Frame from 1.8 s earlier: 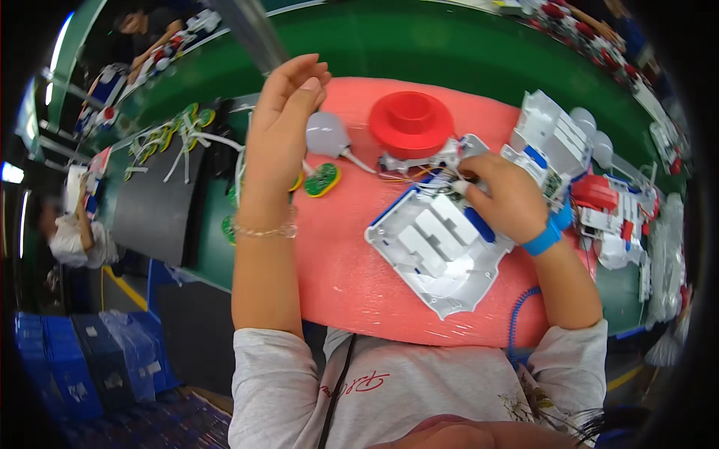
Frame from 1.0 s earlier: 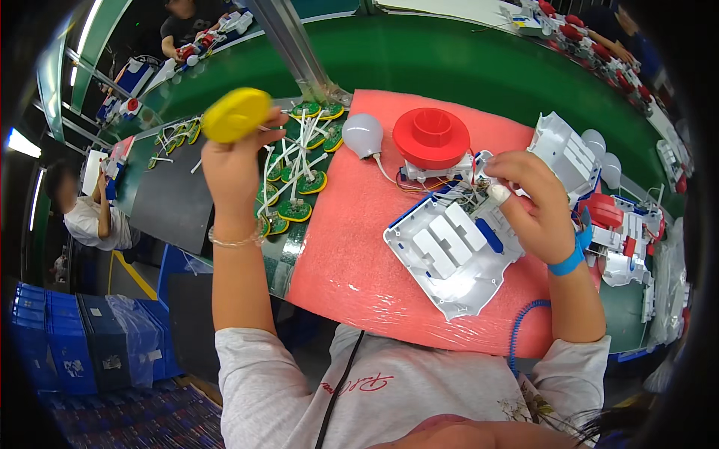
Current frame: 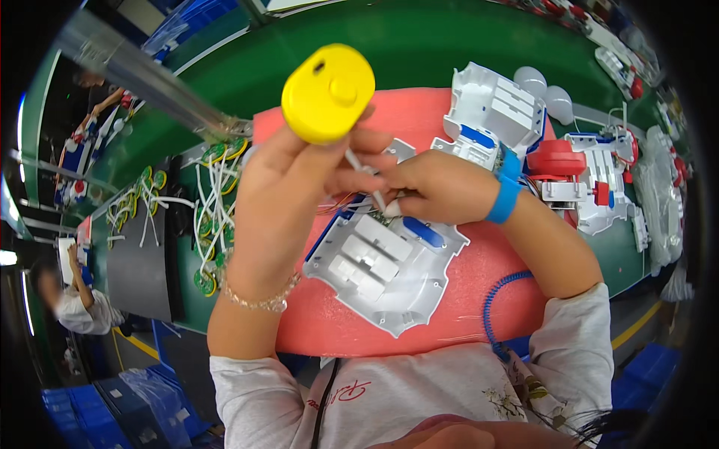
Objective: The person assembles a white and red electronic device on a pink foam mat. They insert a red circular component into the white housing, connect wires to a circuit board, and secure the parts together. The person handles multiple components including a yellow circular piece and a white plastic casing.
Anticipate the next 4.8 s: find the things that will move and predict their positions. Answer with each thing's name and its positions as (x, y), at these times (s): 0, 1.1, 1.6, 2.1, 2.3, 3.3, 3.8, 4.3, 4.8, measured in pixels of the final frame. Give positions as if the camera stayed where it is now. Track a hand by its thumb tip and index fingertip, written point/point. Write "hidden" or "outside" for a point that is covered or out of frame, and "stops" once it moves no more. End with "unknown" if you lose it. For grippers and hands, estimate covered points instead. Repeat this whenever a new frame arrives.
white housing assembly with red disc: (382, 256) (384, 256) (387, 257) (379, 258) (381, 260) (387, 250) (394, 237) (302, 150) (351, 28)
yellow oval piece with cable: (328, 93) (336, 136) (346, 137) (346, 130) (349, 134) (312, 224) stops
left hand: (333, 125)/(353, 106) (337, 168)/(355, 152) (346, 170)/(359, 156) (334, 165)/(351, 148) (334, 166)/(350, 149) (321, 253)/(307, 217) (323, 248)/(314, 215) (234, 176)/(250, 154) (314, 32)/(315, 29)
right hand: (400, 210)/(383, 200) (400, 221)/(390, 217) (395, 222)/(390, 217) (390, 218)/(388, 215) (389, 219)/(384, 214) (427, 178)/(416, 172) (458, 152)/(448, 142) (506, 130)/(494, 118) (557, 101)/(553, 89)

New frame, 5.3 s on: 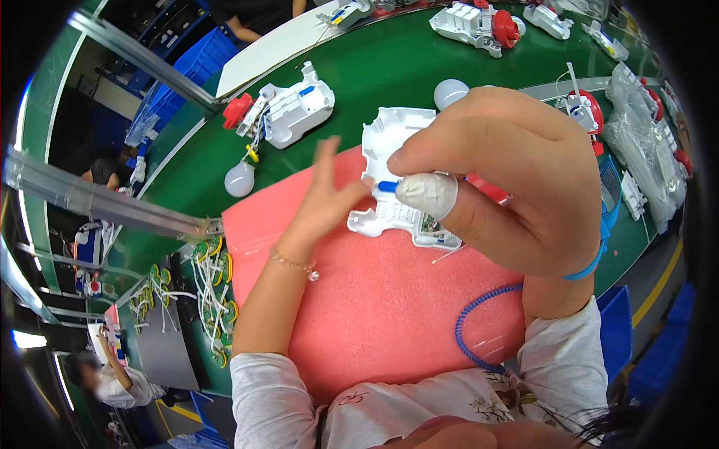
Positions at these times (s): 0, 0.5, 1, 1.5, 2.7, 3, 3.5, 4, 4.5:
white housing with circuit board: (399, 174) (332, 263) (319, 329) (305, 352) stops
red circular component with motor mount: hidden (440, 220) (377, 250) (307, 306) (239, 279) (215, 283) (234, 249) (223, 255) (234, 296)
white housing assembly with red disc: (475, 27) (475, 27) (475, 27) (475, 27) (475, 27) (475, 27) (384, 44) (385, 77) (426, 164)
left hand: (365, 176)/(334, 140) (317, 290)/(285, 244) (334, 365)/(319, 325) (355, 332)/(301, 230) (261, 283)/(233, 228) (247, 277)/(230, 234) (262, 278)/(242, 237) (247, 275)/(238, 236) (240, 301)/(230, 253)
right hand: (427, 189)/(422, 161) (456, 205)/(438, 161) (408, 261)/(365, 215) (346, 297)/(290, 280) (310, 277)/(300, 204) (319, 246)/(289, 200) (377, 79)/(376, 65) (402, 101)/(380, 84) (435, 207)/(419, 191)

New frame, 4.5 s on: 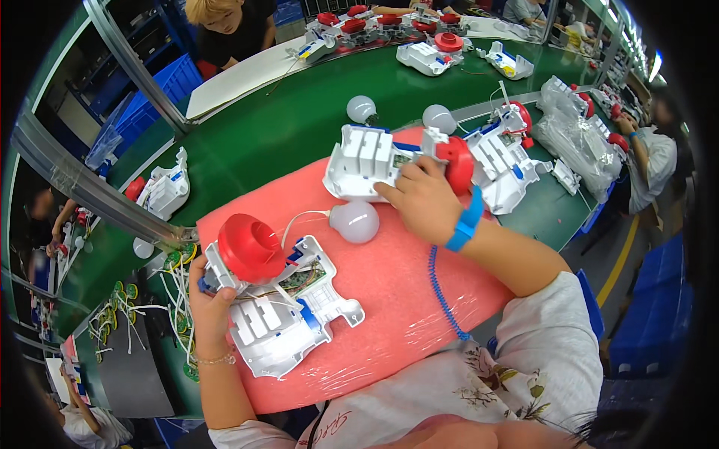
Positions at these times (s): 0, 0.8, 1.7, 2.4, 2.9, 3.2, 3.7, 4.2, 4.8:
red circular component with motor mount: (244, 253) (238, 270) (260, 250) (257, 271) (247, 278) (253, 277) (259, 269) (266, 266) (257, 263)
white housing assembly with red disc: (391, 163) (437, 167) stops
left hand: (228, 291)/(211, 253) (230, 307)/(210, 275) (260, 277)/(239, 248) (267, 301)/(236, 262) (245, 299)/(230, 259) (254, 300)/(236, 258) (262, 296)/(239, 257) (266, 294)/(242, 258) (258, 287)/(236, 258)
right hand: (398, 200)/(385, 188) (380, 274)/(367, 260) (324, 299)/(323, 295) (332, 293)/(314, 286) (329, 285)/(304, 281) (333, 289)/(307, 285) (334, 287)/(320, 282) (332, 286)/(319, 282) (310, 305)/(310, 293)

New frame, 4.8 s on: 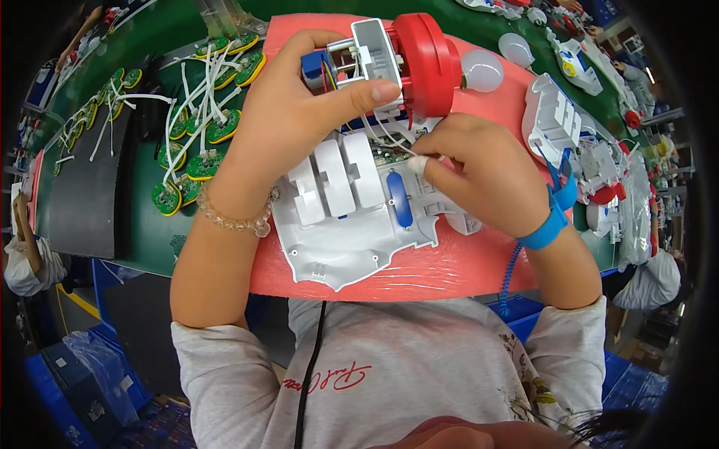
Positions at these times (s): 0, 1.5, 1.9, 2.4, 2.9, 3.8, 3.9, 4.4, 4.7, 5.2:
red circular component with motor mount: (402, 67) (402, 70) (405, 69) (414, 62) (426, 69) (353, 81) (352, 81) (351, 80) (353, 88) (351, 91)
left hand: (397, 93)/(354, 51) (415, 120)/(381, 48) (400, 120)/(367, 56) (400, 126)/(363, 59) (392, 135)/(359, 66) (338, 167)/(313, 99) (339, 171)/(312, 99) (336, 159)/(310, 92) (330, 158)/(308, 90) (323, 155)/(298, 92)
right hand: (426, 162)/(422, 149) (424, 163)/(417, 156) (425, 168)/(411, 157) (427, 178)/(418, 166) (430, 185)/(418, 176) outside outside outside outside unknown

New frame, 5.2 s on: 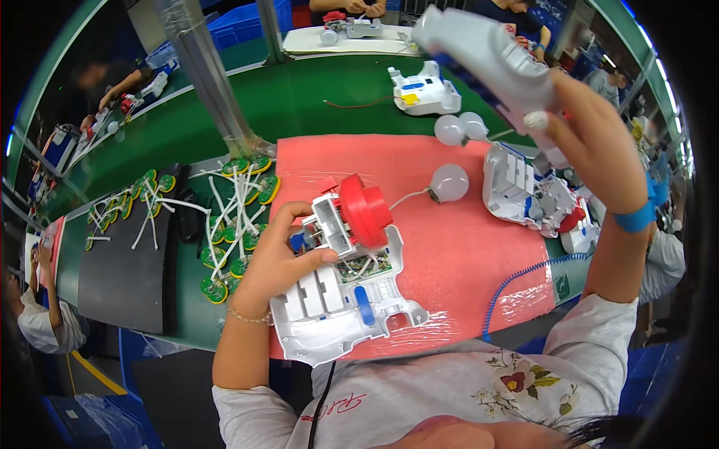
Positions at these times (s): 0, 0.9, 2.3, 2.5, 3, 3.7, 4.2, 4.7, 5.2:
red circular component with motor mount: (349, 216) (353, 204) (329, 211) stops
white housing assembly with red disc: (494, 70) (499, 267) (496, 259) stops
yellow oval piece with cable: hidden hidden (172, 273) (160, 270) (222, 282) (305, 230) (293, 229) (288, 223) (291, 228)
left hand: (337, 256)/(314, 211) (330, 217)/(319, 197) (174, 277)/(172, 265) (155, 277)/(157, 258) (241, 307)/(222, 263) (311, 246)/(309, 220) (295, 242)/(299, 217) (263, 237)/(276, 208) (279, 236)/(287, 215)
right hand: (536, 115)/(538, 81) (514, 324)/(515, 306) (504, 354)/(505, 331) (491, 309)/(487, 290) (383, 253)/(368, 238) (367, 270)/(355, 266) (367, 266)/(357, 263) (365, 268)/(358, 264) (362, 272)/(362, 264)

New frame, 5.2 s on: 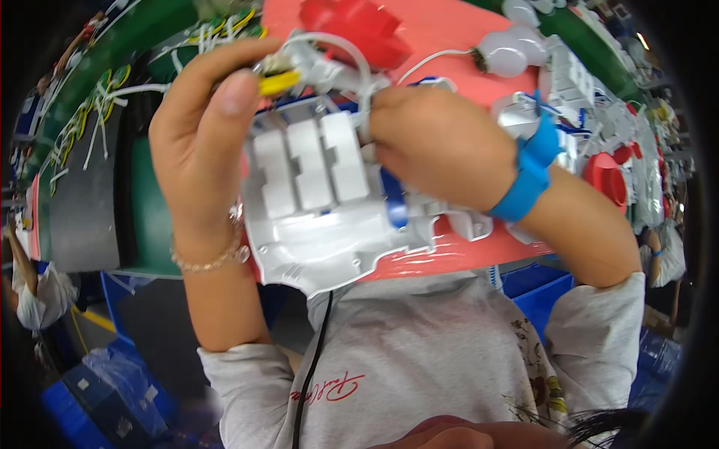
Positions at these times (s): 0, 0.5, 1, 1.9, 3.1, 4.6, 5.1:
white housing with circuit board: (337, 196) (337, 196) (337, 196) (336, 179) outside outside outside
red circular component with motor mount: (351, 39) (351, 39) (351, 39) (351, 39) outside hidden hidden
yellow oval piece with cable: (270, 79) (248, 100) (260, 81) (240, 99) (240, 99) (240, 99) hidden
white housing assembly with red disc: hidden hidden hidden outside outside outside (419, 96)
left hand: (243, 75)/(261, 47) (237, 98)/(249, 62) (240, 71)/(259, 49) (243, 206)/(240, 163) outside (382, 0)/outside (341, 219)/(355, 198)
right hand: (383, 148)/(382, 137) (379, 160)/(379, 148) (390, 148)/(384, 126) (609, 241)/(603, 223) (640, 231)/(633, 223) (617, 189)/(614, 182) (644, 248)/(648, 228)

